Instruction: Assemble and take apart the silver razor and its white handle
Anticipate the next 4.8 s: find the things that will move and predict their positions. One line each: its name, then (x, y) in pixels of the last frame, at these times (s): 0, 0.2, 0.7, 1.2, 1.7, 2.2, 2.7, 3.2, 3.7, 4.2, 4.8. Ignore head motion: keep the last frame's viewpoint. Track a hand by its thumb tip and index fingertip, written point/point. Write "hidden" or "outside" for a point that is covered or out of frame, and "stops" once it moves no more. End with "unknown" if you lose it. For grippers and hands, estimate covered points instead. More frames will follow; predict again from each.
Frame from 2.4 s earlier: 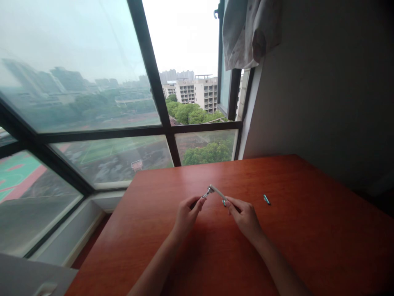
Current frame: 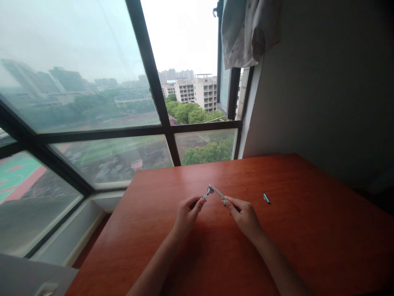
left hand: (206, 200)/(207, 203) (205, 200)/(207, 203) (203, 199)/(206, 200) (203, 199)/(206, 198) (203, 199)/(206, 200) (201, 197)/(203, 198) (204, 200)/(206, 201) (203, 199)/(205, 199) (203, 199)/(206, 199) (200, 197)/(202, 198) (200, 197)/(202, 197)
right hand: (226, 201)/(221, 201) (227, 201)/(221, 201) (227, 201)/(220, 207) (227, 202)/(221, 209) (226, 202)/(220, 209) (225, 203)/(220, 211) (225, 202)/(219, 207) (226, 201)/(220, 206) (226, 202)/(220, 203) (227, 201)/(220, 200) (226, 202)/(221, 199)

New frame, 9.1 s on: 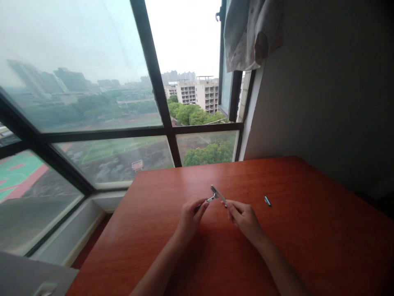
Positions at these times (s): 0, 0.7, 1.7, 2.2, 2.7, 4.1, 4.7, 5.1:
silver razor: (209, 200) (206, 195) (208, 198) (203, 198) (205, 199) (204, 196) (202, 194) (205, 198)
left hand: (208, 203)/(210, 202) (204, 200)/(205, 200) (206, 202)/(208, 201) (201, 201)/(201, 200) (201, 203)/(201, 201) (202, 199)/(205, 201) (201, 197)/(205, 201) (204, 199)/(207, 206)

